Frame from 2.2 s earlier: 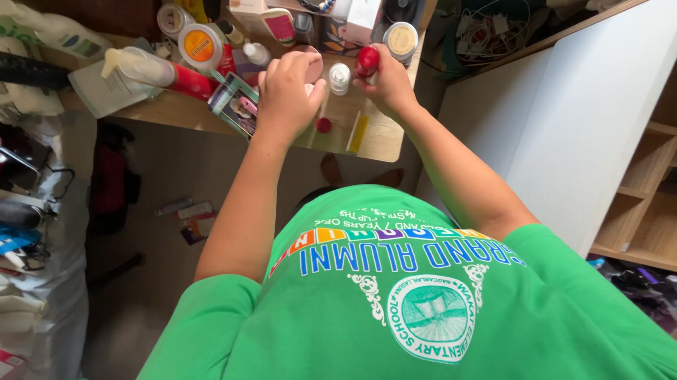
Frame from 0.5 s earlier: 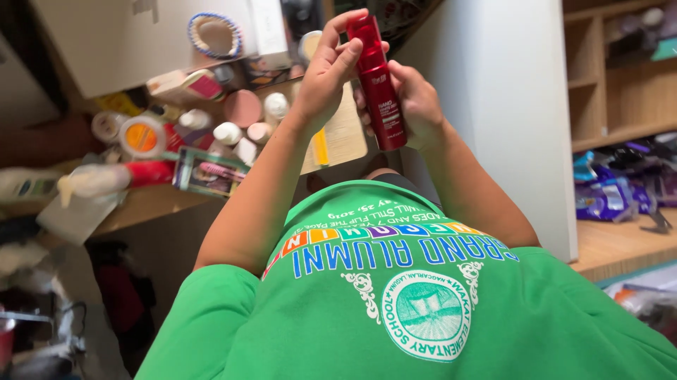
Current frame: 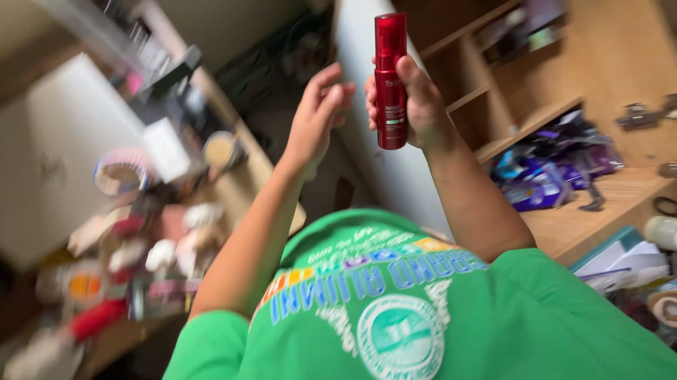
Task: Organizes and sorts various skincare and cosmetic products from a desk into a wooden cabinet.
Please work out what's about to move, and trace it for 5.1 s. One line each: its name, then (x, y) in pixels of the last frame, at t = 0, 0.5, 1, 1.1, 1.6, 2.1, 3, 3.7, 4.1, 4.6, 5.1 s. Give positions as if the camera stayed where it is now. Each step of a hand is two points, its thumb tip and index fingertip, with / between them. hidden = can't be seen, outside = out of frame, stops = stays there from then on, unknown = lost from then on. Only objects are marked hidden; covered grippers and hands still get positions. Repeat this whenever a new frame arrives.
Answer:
red cosmetic bottle: (390, 82) outside outside outside outside hidden hidden hidden hidden hidden hidden
clear spray bottle: (203, 216) (203, 216) (203, 216) (203, 216) (203, 216) (203, 216) (203, 216) (191, 234) (174, 232) (189, 227) (151, 253)
white lotion bottle with striped label: (161, 255) (161, 255) (161, 255) (161, 255) (161, 255) (161, 255) (161, 255) (161, 255) (161, 255) (136, 269) (111, 282)
left hand: (339, 95)/(337, 69) (485, 66)/(484, 40) (487, 73)/(482, 49) (483, 72)/(479, 49) (482, 52)/(484, 36) (302, 206)/(295, 191) (92, 372)/outside (114, 343)/(103, 353) (110, 334)/(104, 339) (121, 278)/(111, 266) (99, 280)/(94, 272)
right hand: (407, 60)/(377, 61) outside outside outside outside (301, 174)/(284, 154) (168, 299)/(146, 281) (190, 258)/(178, 234) (165, 242)/(160, 221) (194, 243)/(176, 218) (168, 237)/(147, 210)

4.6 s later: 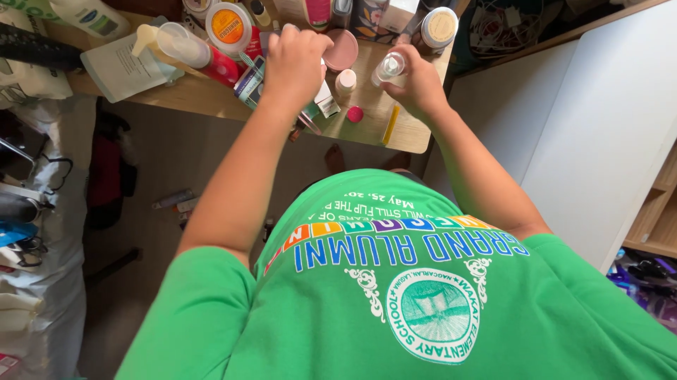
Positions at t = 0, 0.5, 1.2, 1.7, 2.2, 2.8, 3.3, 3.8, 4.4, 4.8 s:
white lotion bottle with striped label: (313, 71) (314, 55) (366, 61) (386, 63) (386, 64) (391, 66) (400, 65) (437, 51) (437, 61) (451, 61)
left hand: (321, 60)/(328, 42) (306, 44)/(309, 33) (362, 5)/(350, 23) (399, 6)/(378, 17) outside/(388, 12) outside/(393, 12) (399, 4)/(398, 20) (388, 8)/(387, 15) (413, 106)/(417, 57) (437, 95)/(434, 54)
right hand: (381, 86)/(393, 53) (413, 63)/(435, 25) (392, 79)/(371, 67) (407, 71)/(373, 66) (405, 88)/(372, 71) (416, 80)/(380, 75) (412, 93)/(391, 55) (419, 76)/(439, 41) (450, 64)/(436, 38) (478, 54)/(436, 57)

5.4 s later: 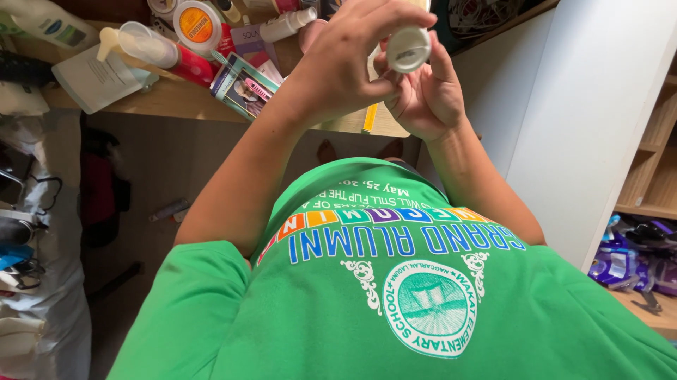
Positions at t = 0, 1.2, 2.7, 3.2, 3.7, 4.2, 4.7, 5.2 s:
white lotion bottle with striped label: (408, 46) (376, 57) (195, 374) stops
slim white spray bottle: (287, 25) (287, 25) (266, 13) (280, 53) (137, 310) stops
OFF! lotion tube with orange cap: hidden hidden hidden (295, 11) (300, 9) (311, 20) (290, 78) (197, 166)
left hand: (393, 74)/(419, 22) (278, 42)/(269, 19) (315, 45)/(306, 22) (305, 69)/(295, 41) (298, 9)/outside outside (271, 87)/(267, 54) (178, 195)/(190, 172)
right hand: (439, 36)/(392, 39) (385, 77)/(399, 33) (361, 49)/(363, 11) (371, 62)/(367, 40) (365, 67)/(363, 43) (366, 68)/(350, 45) (315, 111)/(314, 77) (240, 186)/(229, 174)

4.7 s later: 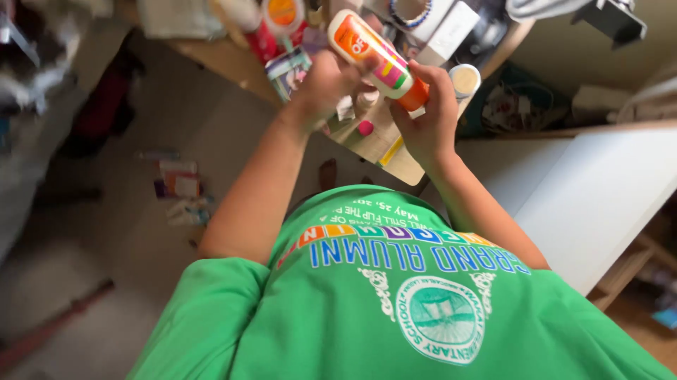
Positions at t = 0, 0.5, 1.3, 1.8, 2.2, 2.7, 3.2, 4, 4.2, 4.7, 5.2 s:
OFF! lotion tube with orange cap: (378, 60) (256, 105) (201, 159) (185, 175) (189, 179) (184, 193) (185, 193) (193, 156) (194, 154) (197, 165) (200, 165)
left hand: (370, 56)/(376, 28) (244, 116)/(259, 102) (178, 172)/(176, 128) (149, 192)/(171, 146) (152, 190)/(186, 148) (78, 211)/(167, 153) (79, 213)/(176, 156) (152, 147)/(172, 141) (158, 145)/(175, 137) (151, 153)/(146, 150) (170, 155)/(149, 150)
right hand: (391, 97)/(410, 64) (298, 134)/(286, 122) (242, 185)/(239, 145) (237, 213)/(231, 166) (241, 228)/(227, 177) (242, 239)/(225, 192) (243, 237)/(225, 191) (241, 159)/(222, 202) (242, 150)/(223, 200) (246, 155)/(220, 186) (245, 170)/(234, 176)

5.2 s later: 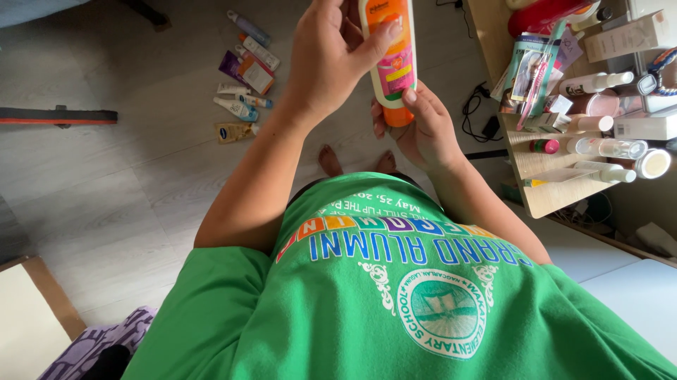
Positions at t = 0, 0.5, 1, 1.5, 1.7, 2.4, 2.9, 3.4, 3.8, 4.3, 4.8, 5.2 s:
OFF! lotion tube with orange cap: (391, 55) (405, 62) (383, 48) (428, 53) (427, 56) (274, 72) (258, 133) (252, 124) (252, 132) (252, 132) hidden hidden
left hand: (394, 24)/(375, 3) (411, 80)/(401, 9) (378, 39)/(376, 15) (442, 27)/(440, 13) (452, 25)/(452, 16) (268, 81)/(269, 84) (251, 131)/(253, 139) (252, 125)/(250, 126) (269, 150)/(268, 149) (322, 110)/(319, 102) (480, 77)/(475, 70) (569, 4)/(570, 5)
right hand: (412, 92)/(387, 89) (414, 84)/(432, 51) (432, 96)/(500, 48) (457, 105)/(491, 64) (464, 107)/(492, 62) (416, 122)/(415, 92) (290, 117)/(290, 110) (279, 100)/(279, 104) (286, 116)/(286, 122) (386, 90)/(375, 93) (558, 122)/(542, 114) (616, 108)/(605, 98)

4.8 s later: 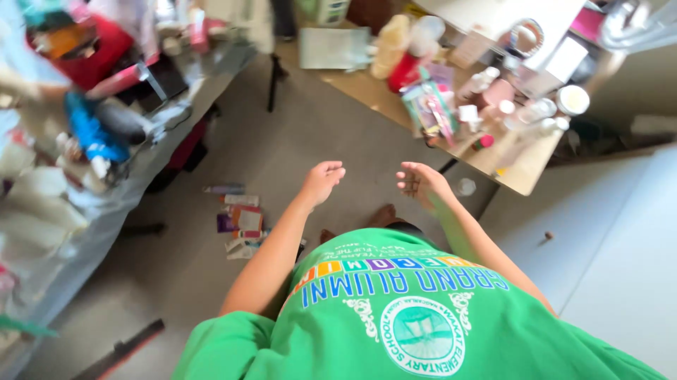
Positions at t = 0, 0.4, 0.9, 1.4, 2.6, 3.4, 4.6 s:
clear jar with orange-label lid: (390, 73) (390, 73) (390, 73) (390, 73) (536, 39) (329, 87) (280, 252)
pale yellow pump bottle: (390, 45) (390, 45) (377, 41) (423, 76) (462, 84) (462, 84) hidden
red bottle with frosted cap: (415, 55) (415, 55) (415, 55) (460, 74) (492, 92) (492, 92) hidden
left hand: (343, 171)/(342, 165) (369, 91)/(371, 90) (391, 56)/(383, 20) (414, 90)/(430, 57) (539, 21)/(540, 37) (327, 98)/(313, 61) (288, 248)/(271, 251)
right hand: (415, 167)/(403, 167) (444, 135)/(436, 130) (451, 113)/(447, 103) (444, 87)/(465, 58) (531, 130)/(548, 104) (398, 138)/(393, 128) (287, 233)/(289, 231)

